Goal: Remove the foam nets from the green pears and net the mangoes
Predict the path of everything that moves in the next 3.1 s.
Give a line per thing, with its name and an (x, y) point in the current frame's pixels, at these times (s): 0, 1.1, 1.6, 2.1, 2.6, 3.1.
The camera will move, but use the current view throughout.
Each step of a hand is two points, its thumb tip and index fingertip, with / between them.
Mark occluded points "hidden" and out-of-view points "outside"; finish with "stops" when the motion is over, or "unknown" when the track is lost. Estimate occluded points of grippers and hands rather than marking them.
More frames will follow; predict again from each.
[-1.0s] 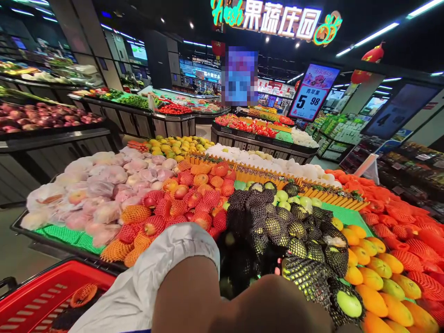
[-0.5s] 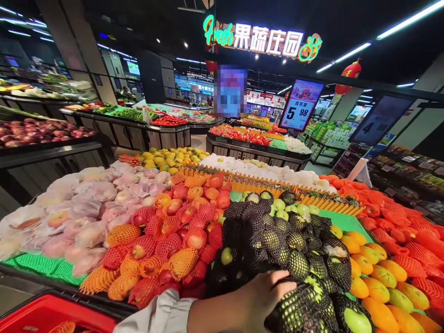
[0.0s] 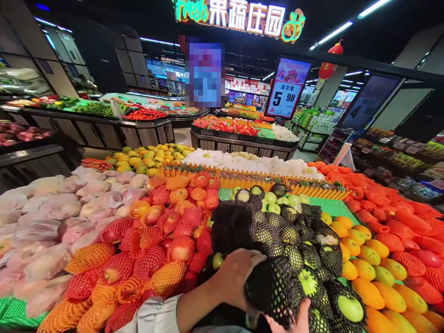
green pear in black foam net: (271, 287) (235, 169) (233, 182) (243, 184) stops
left hand: (259, 321)/(266, 260) (232, 188)/(227, 174) (232, 196)/(230, 189) (249, 189)/(245, 192) (239, 218)/(240, 213) (259, 263)/(257, 262)
right hand: (298, 296)/(272, 276) (273, 273)/(279, 266) (273, 272)/(279, 267) (273, 273)/(280, 267) (273, 271)/(278, 265) (294, 288)/(282, 270)

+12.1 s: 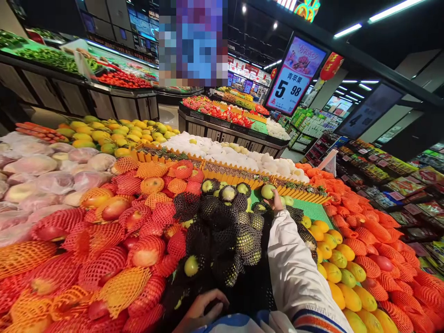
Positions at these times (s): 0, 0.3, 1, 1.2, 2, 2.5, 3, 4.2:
green pear: (268, 191) (276, 191) (262, 274) (249, 292) (236, 307) (231, 305) (235, 307) (246, 321)
black foam net: hidden hidden (203, 234) (203, 234) (208, 248) (204, 278) (211, 326) (242, 329)
right hand: (272, 187)/(269, 190) (281, 184)/(271, 185) (255, 283)/(267, 261) (241, 308)/(250, 276) (228, 321)/(240, 291) (227, 319)/(233, 287) (230, 328)/(231, 287) (249, 321)/(251, 300)

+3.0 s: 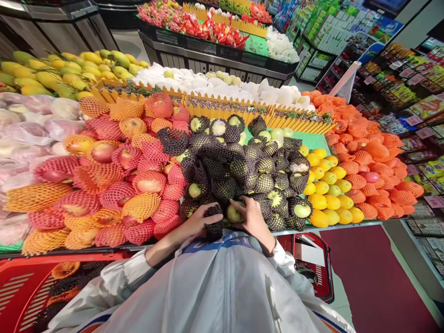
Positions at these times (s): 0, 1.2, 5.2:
green pear: (235, 213) (243, 218) (244, 211)
black foam net: (214, 220) (241, 222) (244, 211)
left hand: (225, 215)/(220, 217) (239, 211)/(242, 207) (233, 218)/(236, 201)
right hand: (233, 224)/(231, 201) (246, 218)/(247, 208) (235, 226)/(248, 200)

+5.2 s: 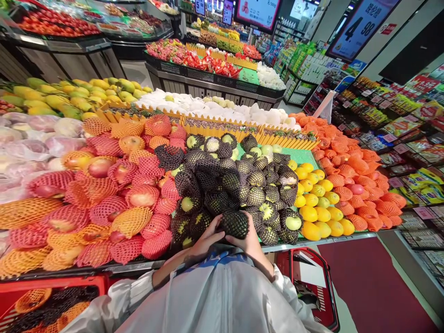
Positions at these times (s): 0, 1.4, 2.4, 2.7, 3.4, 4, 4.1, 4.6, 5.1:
green pear: (234, 224) (243, 137) (248, 145) stops
black foam net: (234, 224) (243, 137) (248, 145) stops
green pear: hidden hidden (235, 124) (235, 124) (231, 118) (228, 113) (224, 104) (201, 223) (205, 230)
black foam net: hidden hidden hidden hidden hidden (244, 135) (246, 133) (222, 224) (234, 238)
left hand: (224, 231)/(227, 214) (207, 221)/(218, 212) (211, 219)/(219, 211) (211, 220)/(220, 213) (211, 221)/(219, 213) (208, 221)/(220, 214) (206, 221)/(220, 214) unknown
right hand: (226, 240)/(239, 213) (240, 142)/(237, 134) unknown

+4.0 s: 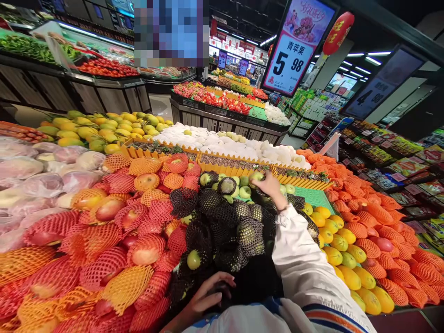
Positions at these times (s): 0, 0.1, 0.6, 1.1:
green pear: (257, 178) (262, 180) outside outside
black foam net: (261, 179) (265, 181) (242, 313) outside
right hand: (251, 181)/(259, 178) (256, 182)/(263, 178) outside/(228, 295) (259, 332)/(256, 312)

